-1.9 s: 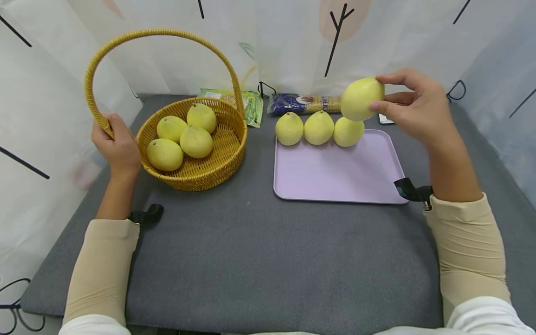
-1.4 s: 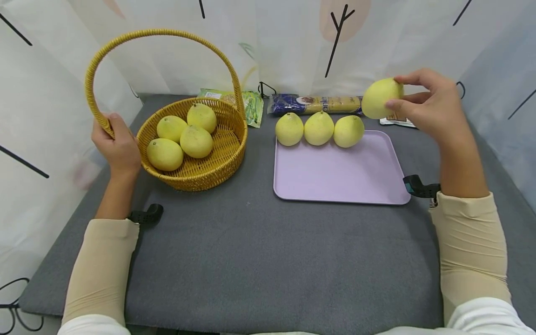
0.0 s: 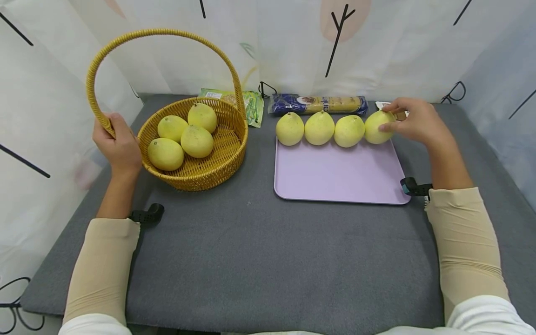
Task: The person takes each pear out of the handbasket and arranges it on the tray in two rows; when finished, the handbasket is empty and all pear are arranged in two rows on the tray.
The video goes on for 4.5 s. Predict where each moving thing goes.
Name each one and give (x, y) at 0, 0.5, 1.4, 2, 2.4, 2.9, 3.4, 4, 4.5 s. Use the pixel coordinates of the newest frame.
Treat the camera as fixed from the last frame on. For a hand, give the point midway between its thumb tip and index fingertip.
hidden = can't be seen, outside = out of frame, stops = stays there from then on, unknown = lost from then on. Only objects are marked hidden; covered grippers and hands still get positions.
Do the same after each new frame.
right hand: (384, 116) (395, 119) (369, 110) (302, 111) (250, 120) (203, 131) (191, 135) (189, 136) (191, 140)

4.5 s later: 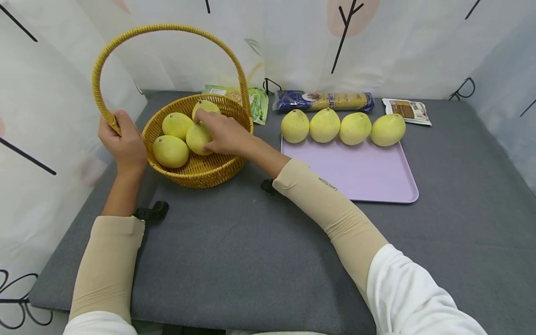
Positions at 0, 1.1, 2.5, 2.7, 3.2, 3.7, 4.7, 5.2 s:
yellow pear: (200, 139) (203, 137) (212, 135) (215, 135) (223, 134) (236, 130) (287, 131) (297, 144)
right hand: (196, 137) (199, 135) (208, 135) (211, 134) (220, 133) (233, 128) (286, 132) (298, 143)

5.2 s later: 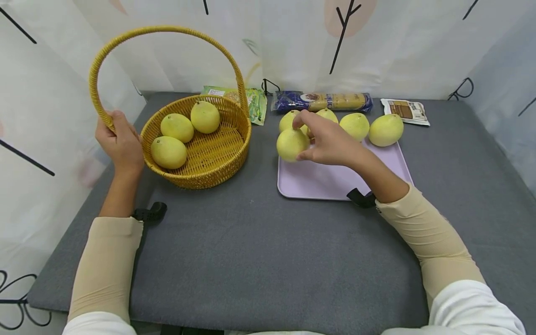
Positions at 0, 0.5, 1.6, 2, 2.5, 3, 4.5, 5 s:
yellow pear: (205, 116) (205, 116) (205, 116) (205, 116) (205, 116) (205, 116) (204, 118) (210, 130)
right hand: (295, 143) (303, 138) (310, 161) (309, 164) (266, 160) (210, 130) (195, 121) (200, 128)

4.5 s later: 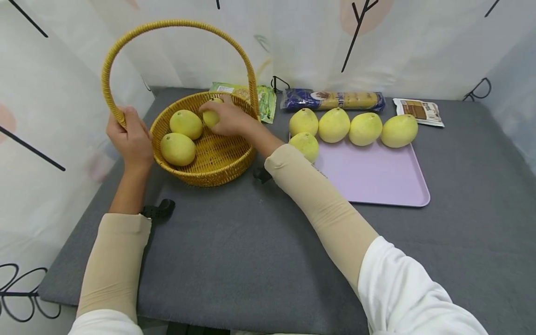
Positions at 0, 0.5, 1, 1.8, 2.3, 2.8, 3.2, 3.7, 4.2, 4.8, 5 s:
yellow pear: (214, 115) (221, 127) (220, 139) (220, 143) (220, 143) (220, 142) (220, 139) (221, 135) (229, 132) (253, 131) (260, 129)
right hand: (205, 118) (210, 126) (207, 138) (209, 137) (208, 136) (208, 135) (209, 134) (210, 129) (219, 126) (246, 126) (254, 123)

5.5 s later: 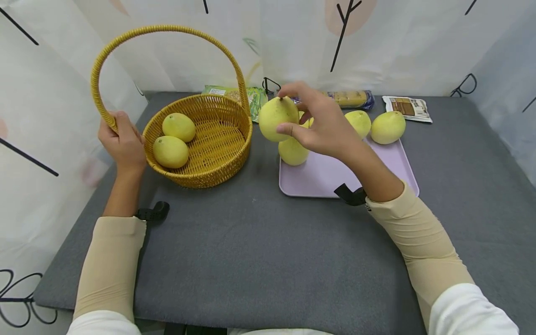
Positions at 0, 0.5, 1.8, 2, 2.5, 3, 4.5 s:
yellow pear: (279, 118) (311, 111) (327, 135) (326, 138) (326, 145) stops
right hand: (277, 113) (313, 103) (326, 128) (326, 131) (325, 139) (326, 143) (303, 139)

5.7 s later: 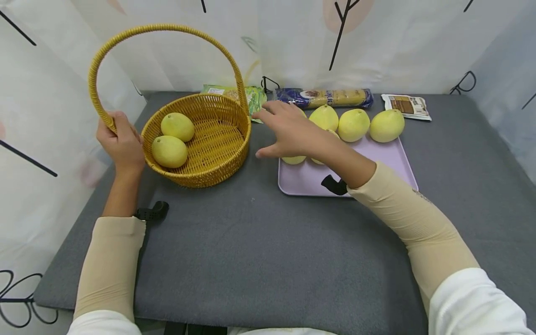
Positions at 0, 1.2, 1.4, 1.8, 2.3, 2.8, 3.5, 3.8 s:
yellow pear: (178, 127) (172, 129) (173, 129) (204, 139) (211, 140) (206, 138) (275, 127) (343, 116)
right hand: (253, 136) (164, 128) (164, 131) (191, 135) (200, 136) (201, 136) (271, 124) (336, 111)

